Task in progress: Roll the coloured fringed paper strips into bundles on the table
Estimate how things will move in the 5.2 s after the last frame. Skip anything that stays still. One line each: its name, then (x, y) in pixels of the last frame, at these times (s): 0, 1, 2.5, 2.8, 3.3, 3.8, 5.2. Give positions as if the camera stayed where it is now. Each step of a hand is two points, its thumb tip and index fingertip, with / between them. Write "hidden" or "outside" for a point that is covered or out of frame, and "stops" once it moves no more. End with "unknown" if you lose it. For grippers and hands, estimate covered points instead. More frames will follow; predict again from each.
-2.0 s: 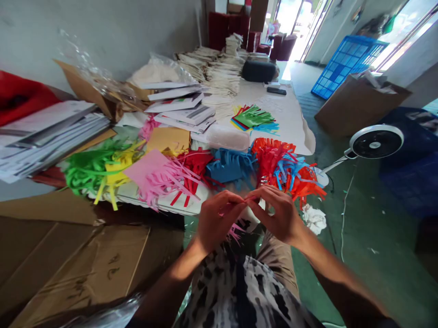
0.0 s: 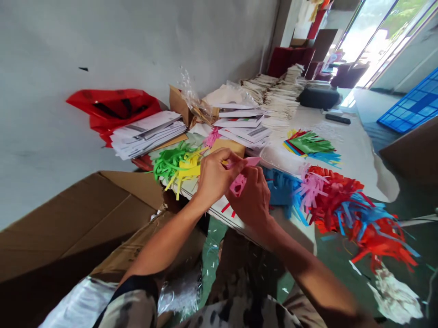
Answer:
pink fringed paper sheet: (243, 173) (303, 197) (336, 244) (300, 235) (290, 236) (290, 235) (296, 240)
left hand: (245, 161)/(241, 166) (324, 193)/(318, 177) (313, 241)/(306, 222) (274, 226)/(277, 201) (280, 259)/(297, 253) (285, 248)/(286, 250) (293, 251)/(302, 245)
right hand: (228, 184)/(238, 174) (308, 196)/(304, 196) (405, 234)/(392, 246) (344, 230)/(336, 242) (318, 263)/(309, 239) (312, 257)/(307, 261) (302, 232)/(307, 243)

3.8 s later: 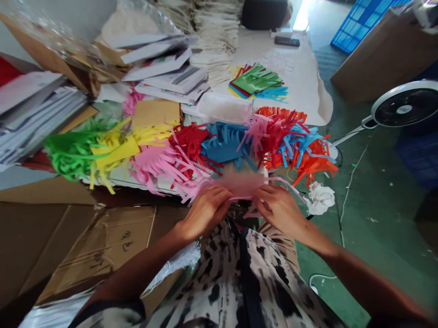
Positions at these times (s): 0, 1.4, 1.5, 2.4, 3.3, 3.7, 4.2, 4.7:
pink fringed paper sheet: (240, 186) (247, 187) (246, 188) (247, 187) (241, 192) (231, 191) (241, 201) (239, 199)
left hand: (232, 199)/(235, 201) (240, 199)/(248, 191) (243, 202)/(248, 190) (243, 207)/(246, 197) (230, 208)/(236, 201) (211, 197)/(215, 196) (226, 211)/(234, 208) (228, 203)/(226, 204)
right hand: (257, 198)/(255, 202) (252, 179)/(258, 186) (251, 178)/(258, 186) (262, 202)/(256, 191) (250, 218)/(243, 203) (251, 210)/(242, 203) (254, 210)/(247, 209) (253, 201)/(254, 205)

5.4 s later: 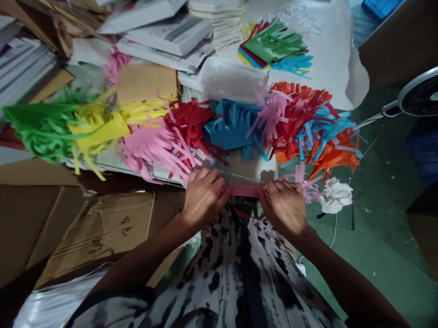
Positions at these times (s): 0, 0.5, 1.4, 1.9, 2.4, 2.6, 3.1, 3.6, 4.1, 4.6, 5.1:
pink fringed paper sheet: (244, 190) (249, 191) (248, 191) (255, 191) (251, 190) (248, 190) (248, 188) (241, 188) (250, 188) stops
left hand: (230, 185)/(221, 191) (233, 202)/(246, 197) (225, 201)/(237, 199) (249, 197)/(251, 194) (243, 192)/(241, 193) (234, 189)/(231, 188) (235, 185)/(227, 187) (217, 184)/(223, 179) (236, 190)/(237, 192) (244, 189)/(244, 189) (241, 182)/(235, 183)
right hand: (259, 188)/(265, 194) (265, 196)/(255, 193) (265, 199)/(260, 197) (266, 195)/(263, 194) (262, 192)/(261, 194) (264, 191)/(266, 194) (264, 188)/(263, 187) (268, 196)/(262, 193) (262, 193)/(258, 190) (258, 190)/(257, 188) (260, 186)/(262, 188)

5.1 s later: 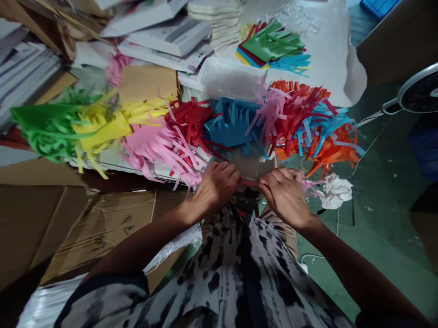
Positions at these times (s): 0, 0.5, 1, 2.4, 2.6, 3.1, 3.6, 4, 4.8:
pink fringed paper sheet: (249, 183) (253, 183) (249, 192) (281, 188) (276, 176) (266, 189) (235, 187) (244, 184) (241, 206)
left hand: (241, 179)/(235, 181) (242, 178)/(234, 176) (236, 200)/(246, 197) (304, 163)/(299, 167) (300, 148)/(290, 149) (286, 167)/(283, 169) (243, 162)/(239, 169) (242, 167)/(237, 171) (264, 175)/(261, 176)
right hand: (260, 182)/(262, 185) (272, 184)/(273, 185) (261, 202)/(253, 197) (310, 154)/(295, 151) (288, 168)/(275, 158) (284, 146)/(281, 146) (227, 79)/(231, 74) unknown

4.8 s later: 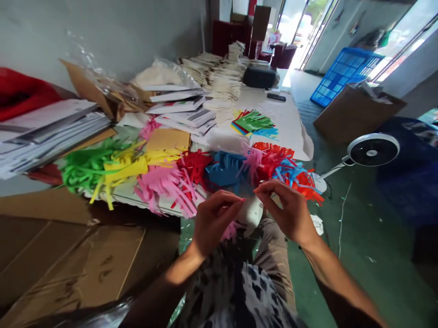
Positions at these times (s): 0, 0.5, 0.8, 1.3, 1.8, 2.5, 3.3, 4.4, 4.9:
pink fringed paper sheet: (230, 229) (240, 225) (242, 223) (233, 222) (225, 220) (273, 182) (258, 158) stops
stack of yellow fringed paper: (125, 168) (125, 168) (125, 168) (125, 168) (125, 168) (125, 168) (125, 168) (129, 169) (144, 172)
left hand: (244, 203)/(243, 204) (248, 205)/(250, 207) (250, 211)/(252, 213) (248, 234)/(240, 233) (256, 245)/(253, 251) (247, 218)/(245, 222) (170, 202)/(174, 205) (112, 172)/(117, 174) (129, 179)/(120, 175)
right hand: (258, 194)/(254, 194) (255, 204)/(250, 204) (254, 210)/(250, 211) (249, 231)/(246, 232) (254, 238)/(258, 243) (315, 172)/(305, 167) (236, 191)/(232, 194) (129, 167)/(128, 169) (143, 173)/(142, 175)

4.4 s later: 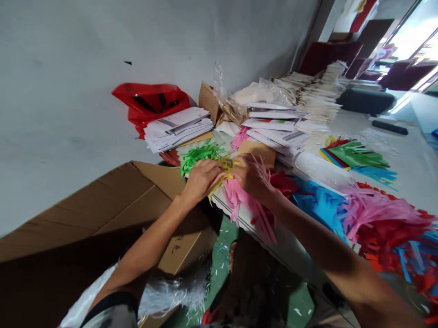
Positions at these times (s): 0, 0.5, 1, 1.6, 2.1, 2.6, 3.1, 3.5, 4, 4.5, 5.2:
stack of yellow fringed paper: (224, 170) (239, 178) (256, 184) (245, 185) (241, 183) (244, 185) (243, 187) (245, 186) (228, 165) (181, 151) (229, 180)
single yellow fringed paper sheet: hidden hidden hidden hidden hidden hidden hidden hidden (294, 178) (331, 194) (337, 209)
left hand: (225, 173)/(224, 174) (239, 186)/(233, 179) (254, 200)/(253, 200) (244, 203)/(237, 196) (241, 199)/(242, 194) (246, 203)/(243, 193) (233, 193)/(244, 189) (240, 193)/(242, 187) (207, 162)/(206, 160) (159, 124)/(160, 131) (237, 178)/(218, 154)
right hand: (233, 171)/(230, 172) (252, 184)/(249, 185) (293, 304)/(288, 309) (255, 198)/(256, 204) (251, 200)/(245, 201) (253, 201)/(244, 202) (256, 200)/(243, 198) (260, 196)/(250, 198) (329, 185)/(322, 185) (369, 193)/(358, 188) (378, 216)/(369, 197)

